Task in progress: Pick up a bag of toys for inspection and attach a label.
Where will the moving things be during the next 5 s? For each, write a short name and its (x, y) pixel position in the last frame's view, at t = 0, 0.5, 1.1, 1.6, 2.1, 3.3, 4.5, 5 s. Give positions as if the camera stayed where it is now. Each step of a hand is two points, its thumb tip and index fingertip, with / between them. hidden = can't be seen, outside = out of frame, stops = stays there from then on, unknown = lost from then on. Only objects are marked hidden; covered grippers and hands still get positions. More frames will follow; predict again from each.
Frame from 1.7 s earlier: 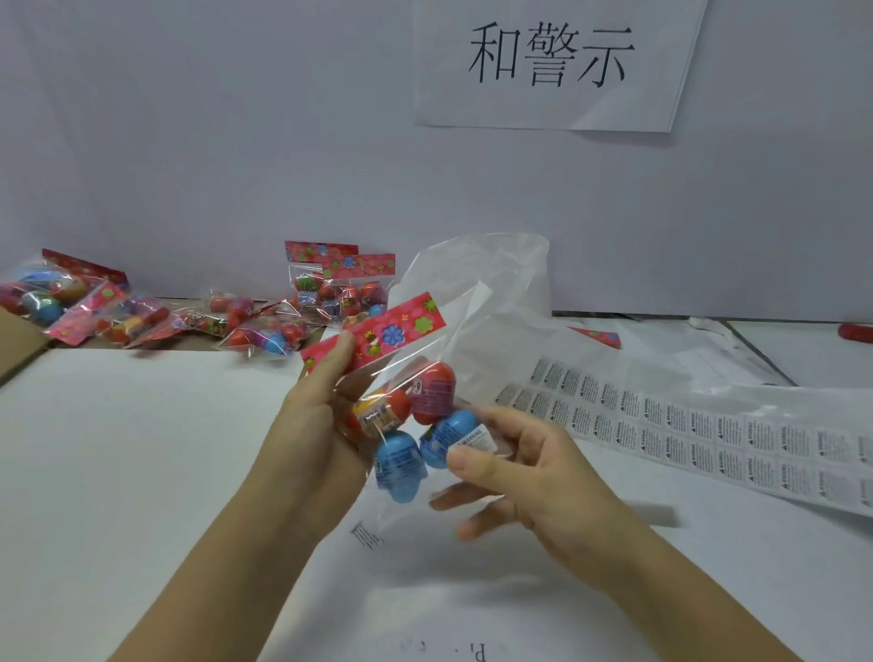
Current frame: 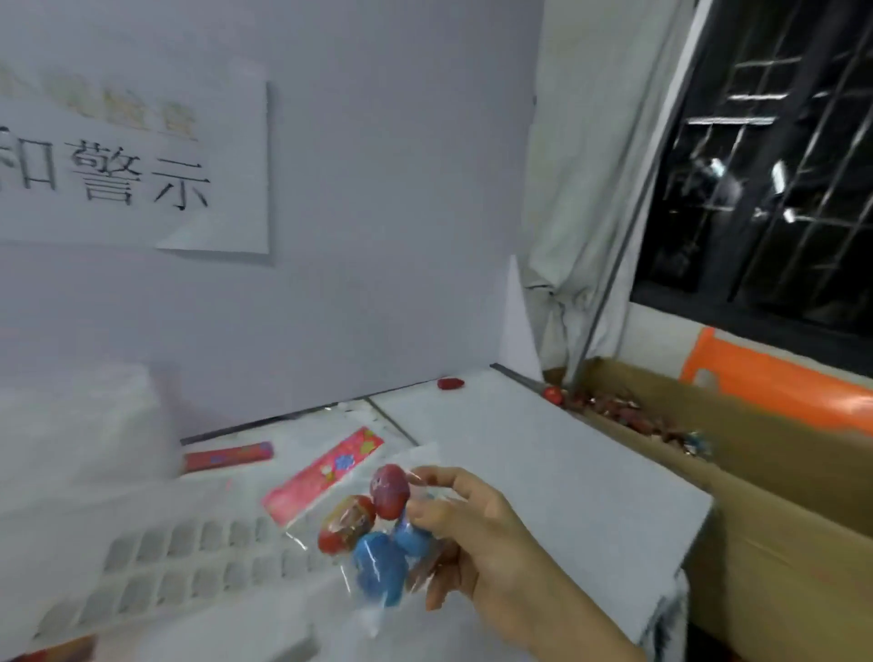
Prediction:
clear bag of toy eggs (one blue, three red) with red header: outside outside outside outside outside outside (31, 598) (32, 615)
long white backing strip of warning labels: (150, 560) (150, 560) (215, 535) (248, 522) (234, 543) stops

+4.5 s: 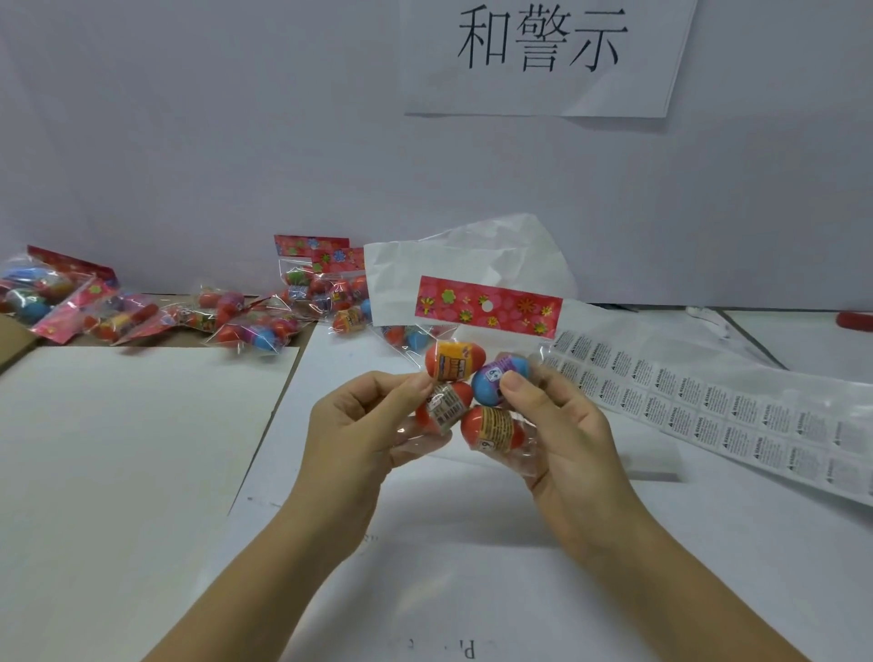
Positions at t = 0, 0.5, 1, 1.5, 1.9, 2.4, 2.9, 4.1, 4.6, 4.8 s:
clear bag of toy eggs (one blue, three red) with red header: (477, 371) (474, 382) (471, 385) (434, 355) (461, 351) (452, 368) (452, 380) (485, 411) (446, 363) (444, 360)
left hand: (431, 381)/(440, 395) (408, 374)/(438, 388) (406, 386)/(431, 396) (418, 371)/(445, 359) (429, 366)/(458, 363) (397, 376)/(414, 378) (394, 372)/(414, 386) (472, 431)/(474, 402) (423, 380)/(430, 364) (414, 371)/(431, 357)
right hand: (504, 383)/(489, 361) (495, 390)/(483, 366) (496, 391)/(484, 372) (482, 415)/(455, 355) (501, 386)/(473, 378) (500, 382)/(497, 382) (509, 381)/(493, 386) (530, 361)/(512, 362) (473, 438)/(467, 386) (481, 438)/(474, 386)

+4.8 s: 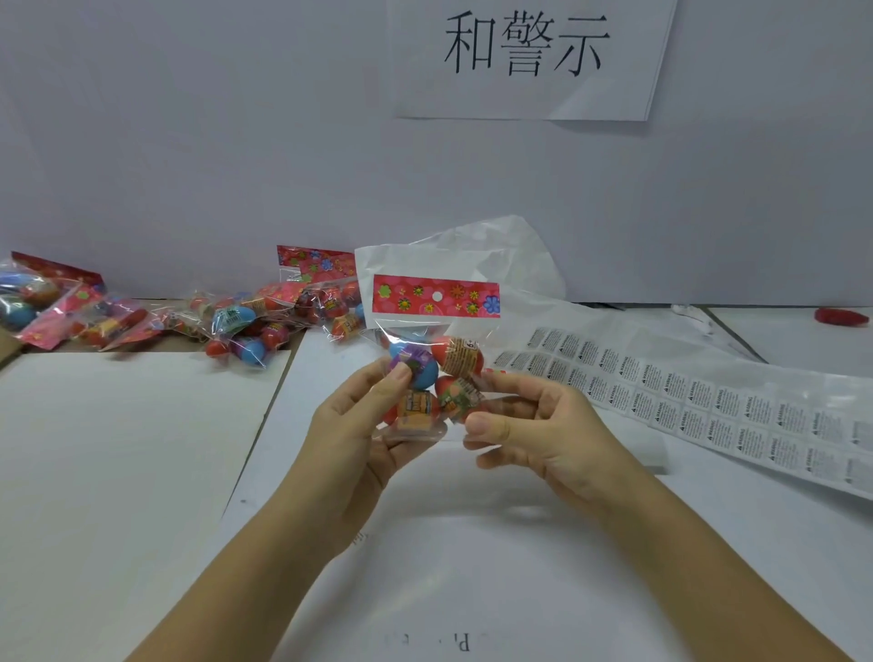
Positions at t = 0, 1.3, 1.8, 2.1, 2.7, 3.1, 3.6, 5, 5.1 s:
clear bag of toy eggs (one blue, three red) with red header: (434, 358) (424, 445) (424, 445) (424, 445) (424, 445) (424, 445) (424, 445) (422, 419) (420, 418)
long white backing strip of warning labels: (648, 382) (594, 386) (571, 395) (575, 394) (580, 385) (567, 403) (629, 416) stops
small white warning label sticker: hidden (480, 390) (492, 400) (482, 393) (496, 385) (546, 351) hidden (497, 368) (499, 349)
left hand: (405, 370)/(422, 357) (467, 410)/(468, 414) (460, 434)/(480, 420) (454, 404)/(467, 402) (479, 411)/(484, 400) (443, 401)/(458, 408) (480, 454)/(494, 451) (450, 414)/(392, 363) (437, 417)/(366, 395)
right hand: (471, 434)/(465, 384) (585, 319)/(589, 319) (562, 337)/(554, 325) (534, 344)/(563, 320) (485, 403)/(504, 433) (570, 355)/(567, 406) (534, 365)/(529, 381) (493, 374)/(488, 381) (492, 375)/(496, 362)

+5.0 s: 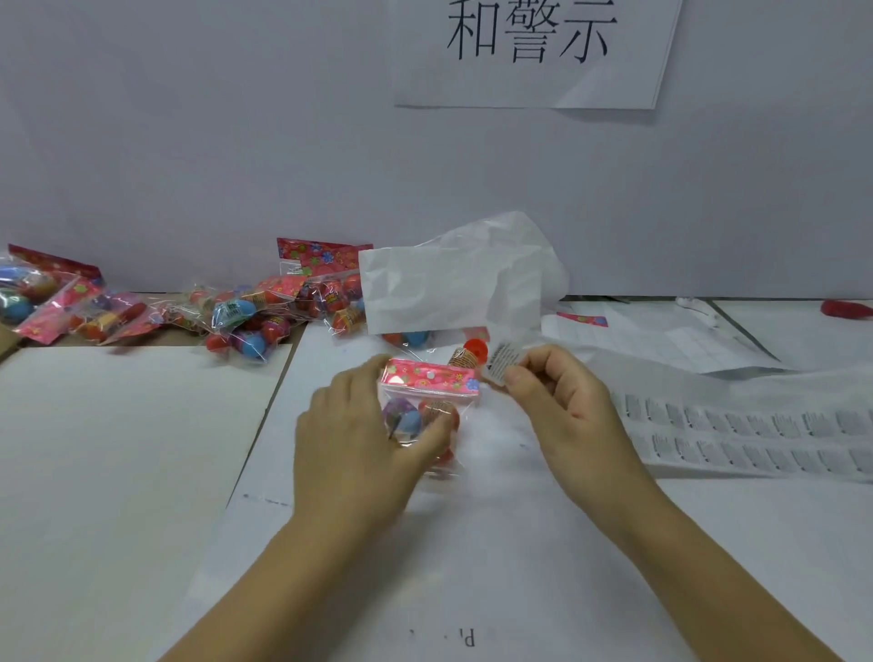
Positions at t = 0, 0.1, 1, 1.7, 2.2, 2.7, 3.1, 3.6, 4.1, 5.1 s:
clear bag of toy eggs (one blue, three red) with red header: (426, 414) (424, 412) (424, 341) (380, 347) (369, 352) (364, 350) (364, 352) (362, 351) (366, 347) (394, 356)
small white warning label sticker: (502, 362) (504, 342) (577, 292) (584, 286) (477, 373) (469, 377) (466, 377) (461, 377) (466, 379) (481, 405)
left hand: (454, 408)/(394, 357) (441, 412)/(368, 389) (408, 367)/(413, 341) (446, 401)/(395, 343) (475, 420)/(386, 341) (459, 416)/(383, 348) (468, 414)/(380, 334) (461, 419)/(381, 346) (482, 416)/(391, 342) (492, 435)/(422, 356)
right hand: (499, 367)/(493, 375) (497, 369)/(501, 355) (496, 384)/(563, 296) (516, 366)/(564, 298) (487, 397)/(467, 402) (482, 398)/(455, 392) (482, 395)/(455, 392) (478, 409)/(451, 401) (477, 387)/(480, 371) (486, 387)/(498, 355)

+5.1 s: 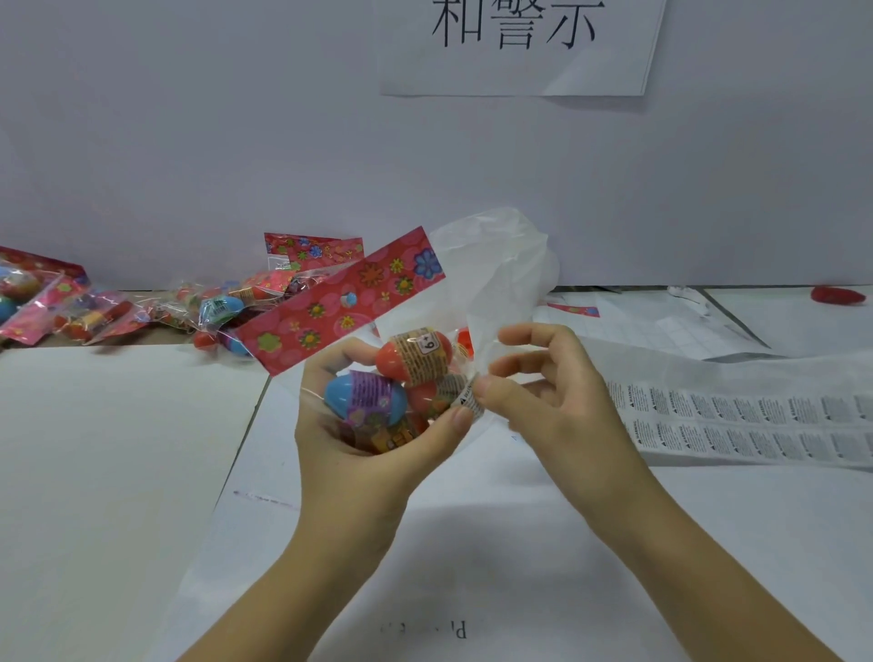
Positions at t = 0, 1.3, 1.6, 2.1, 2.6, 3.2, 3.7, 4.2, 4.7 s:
small white warning label sticker: (468, 397) (458, 384) (459, 381) (461, 382) (459, 378) (466, 377) (472, 390) (473, 388) (465, 387)
left hand: (479, 427)/(406, 348) (377, 349)/(398, 331) (376, 349)/(393, 332) (382, 361)/(385, 330) (433, 391)/(392, 330) (428, 389)/(407, 332) (434, 391)/(398, 331) (432, 394)/(402, 330) (421, 384)/(390, 330)
right hand: (473, 379)/(485, 346) (454, 408)/(450, 371) (456, 411)/(458, 365) (455, 401)/(469, 362) (459, 397)/(477, 349) (476, 372)/(463, 334) (482, 367)/(475, 349) (499, 359)/(489, 362) (504, 364)/(502, 367)

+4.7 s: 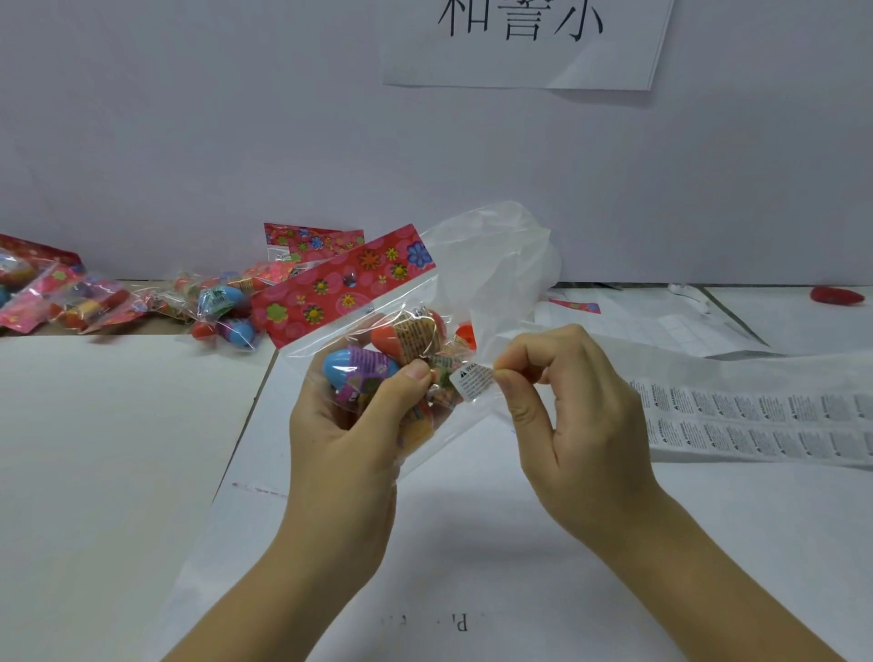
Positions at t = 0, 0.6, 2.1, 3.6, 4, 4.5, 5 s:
clear bag of toy eggs (one blue, three red) with red header: (375, 344) (362, 346) (356, 345) (385, 354) (402, 360) (409, 366) (397, 361)
small white warning label sticker: (471, 379) (463, 379) (469, 386) (473, 373) (486, 391) (490, 400) (472, 389)
left hand: (427, 376)/(395, 321) (409, 367)/(381, 326) (402, 358)/(373, 319) (452, 413)/(403, 321) (479, 424)/(416, 331) (475, 434)/(430, 339) (460, 442)/(431, 337)
right hand: (511, 357)/(508, 360) (494, 367)/(497, 369) (503, 370)/(499, 372) (479, 375)/(477, 320) (469, 399)/(454, 375) (471, 397)/(463, 392) (458, 400)/(469, 376)

